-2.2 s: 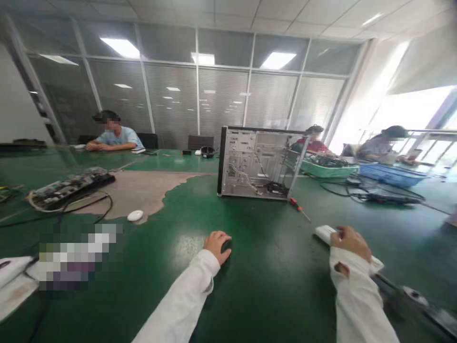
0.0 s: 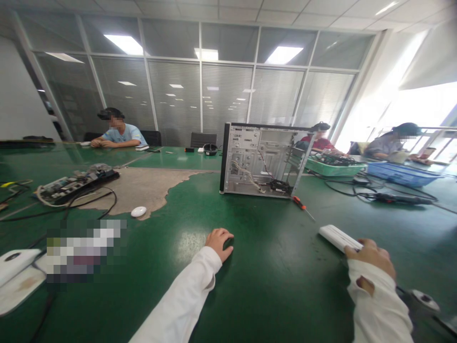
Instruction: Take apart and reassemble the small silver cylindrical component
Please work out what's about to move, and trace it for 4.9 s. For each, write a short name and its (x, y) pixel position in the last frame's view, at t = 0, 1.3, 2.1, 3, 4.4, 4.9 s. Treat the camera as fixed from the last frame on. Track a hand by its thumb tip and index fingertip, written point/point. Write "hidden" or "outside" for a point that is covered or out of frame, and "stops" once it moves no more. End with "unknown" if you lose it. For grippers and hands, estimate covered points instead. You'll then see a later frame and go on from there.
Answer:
small silver metal cylinder: hidden (272, 235) (228, 232) (229, 232) (230, 239) (230, 238)
left hand: (232, 249)/(234, 238) (231, 249)/(234, 237) (229, 246)/(224, 230) unknown
right hand: (349, 243)/(361, 243) (270, 240)/(269, 226) (250, 229)/(250, 219) (237, 249)/(230, 223) (229, 255)/(232, 230) (228, 252)/(231, 228)

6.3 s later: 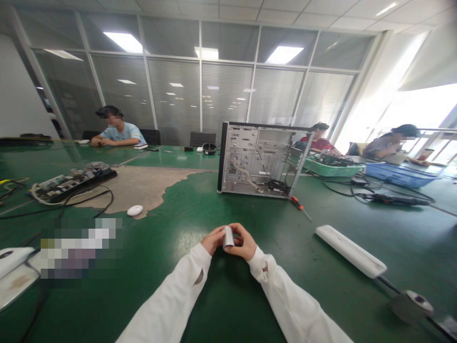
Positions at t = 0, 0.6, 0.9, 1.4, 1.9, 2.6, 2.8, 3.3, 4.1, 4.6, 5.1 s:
left hand: (225, 232)/(229, 228) (233, 241)/(227, 229) (229, 237)/(228, 230) (225, 237)/(230, 230) (232, 235)/(232, 231) (227, 230)/(226, 227) (225, 229)/(224, 226) (228, 233)/(226, 222) (231, 237)/(227, 226) (226, 240)/(224, 229) (225, 241)/(226, 231)
right hand: (226, 250)/(228, 230) (231, 249)/(229, 227) (228, 253)/(227, 226) (227, 253)/(226, 226) (230, 250)/(229, 228) (227, 251)/(228, 228) (228, 246)/(228, 231) (232, 232)/(229, 234) (233, 228)/(230, 236) (232, 233)/(235, 228) (228, 243)/(227, 228)

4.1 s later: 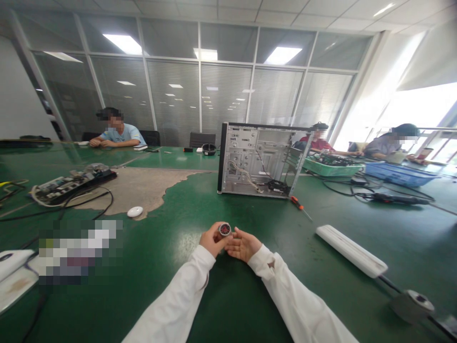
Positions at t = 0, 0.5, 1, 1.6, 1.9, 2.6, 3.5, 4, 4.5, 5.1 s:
left hand: (231, 237)/(227, 227) (226, 241)/(224, 230) (226, 242)/(226, 232) (225, 240)/(228, 231) (227, 240)/(227, 228) (226, 244)/(227, 232) (225, 245)/(226, 232) (228, 246)/(228, 232) stops
right hand: (234, 229)/(231, 236) (232, 233)/(235, 228) (229, 244)/(227, 229) (232, 244)/(227, 228) (231, 242)/(227, 229) (229, 243)/(227, 231) (228, 244)/(226, 232) (230, 240)/(227, 228) (232, 236)/(228, 233) (234, 234)/(230, 234)

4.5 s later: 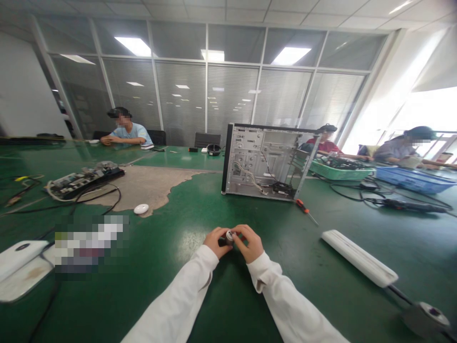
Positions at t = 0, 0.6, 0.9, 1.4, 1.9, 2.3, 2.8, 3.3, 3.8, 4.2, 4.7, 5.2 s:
small silver metal cylinder: (229, 237) (230, 238) (227, 235) (223, 231) (223, 233) (240, 241) (272, 246) (308, 252) (348, 258) hidden hidden hidden
tiny dark metal insert: hidden hidden (243, 227) (242, 236) (242, 236) (242, 236) (242, 236) (242, 236) hidden hidden hidden hidden
left hand: (230, 248)/(233, 233) (231, 248)/(233, 233) (229, 245)/(227, 229) (223, 244)/(220, 230) (216, 242)/(220, 231) (227, 246)/(231, 241) (226, 242)/(229, 238) stops
right hand: (236, 237)/(231, 233) (238, 235)/(234, 234) (245, 230)/(243, 230) (261, 237)/(251, 231) (251, 235)/(245, 222) (240, 243)/(235, 234) (303, 233)/(306, 229) (332, 240)/(340, 232) (245, 239)/(237, 240) (332, 233)/(333, 233) (352, 245)/(353, 245) (353, 249)/(352, 245)

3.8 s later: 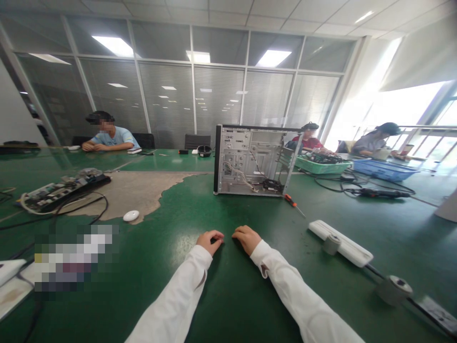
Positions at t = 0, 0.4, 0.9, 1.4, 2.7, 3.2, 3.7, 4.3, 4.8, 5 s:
small silver metal cylinder: (331, 245) hidden hidden hidden hidden hidden (217, 237) stops
left hand: (220, 241)/(223, 238) (220, 241)/(223, 238) (220, 242)/(223, 238) (220, 242)/(223, 238) (219, 242)/(223, 238) (219, 242)/(223, 238) (222, 250)/(221, 232) (221, 251)/(220, 233) unknown
right hand: (238, 237)/(230, 239) (317, 223)/(318, 224) (334, 233)/(335, 232) (335, 236)/(334, 232) (324, 241)/(330, 245) (300, 237)/(298, 231) (227, 249)/(222, 225) (232, 246)/(226, 227) (246, 225)/(248, 220) (245, 226)/(246, 221)

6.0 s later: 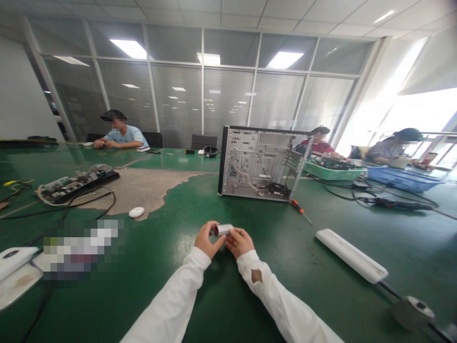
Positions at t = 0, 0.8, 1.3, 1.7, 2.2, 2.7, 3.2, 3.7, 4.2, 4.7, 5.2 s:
left hand: (223, 237)/(219, 226) (221, 235)/(218, 225) (226, 237)/(224, 226) (224, 238)/(225, 226) (214, 227)/(216, 221) (213, 225)/(216, 222) (221, 231)/(223, 227) (229, 242)/(222, 231) (220, 229)/(229, 234) (223, 229)/(232, 235) (229, 239)/(224, 234)
right hand: (230, 228)/(233, 230) (229, 229)/(221, 242) (227, 231)/(220, 242) (234, 228)/(222, 240) (228, 235)/(222, 235) (223, 246)/(230, 225) (225, 248)/(232, 225) (226, 249)/(228, 227) (222, 250)/(229, 223) (224, 249)/(230, 225) (223, 251)/(229, 229)

